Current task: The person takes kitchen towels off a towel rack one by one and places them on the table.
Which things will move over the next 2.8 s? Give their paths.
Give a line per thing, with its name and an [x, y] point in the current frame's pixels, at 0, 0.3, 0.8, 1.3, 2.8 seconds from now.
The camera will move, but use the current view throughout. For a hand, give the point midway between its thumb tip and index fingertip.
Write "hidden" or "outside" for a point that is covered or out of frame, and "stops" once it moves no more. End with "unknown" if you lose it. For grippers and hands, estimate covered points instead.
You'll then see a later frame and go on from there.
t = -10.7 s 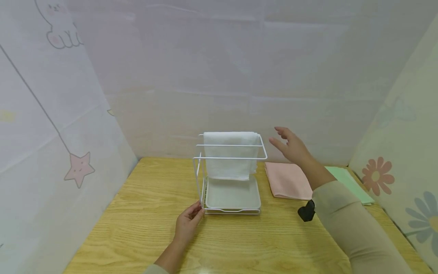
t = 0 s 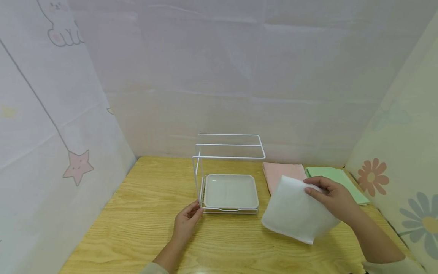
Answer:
white kitchen towel: [298, 211] [297, 221] [297, 227] [293, 230] [291, 229]
right hand: [299, 185] [296, 195] [290, 195] [285, 199] [276, 213]

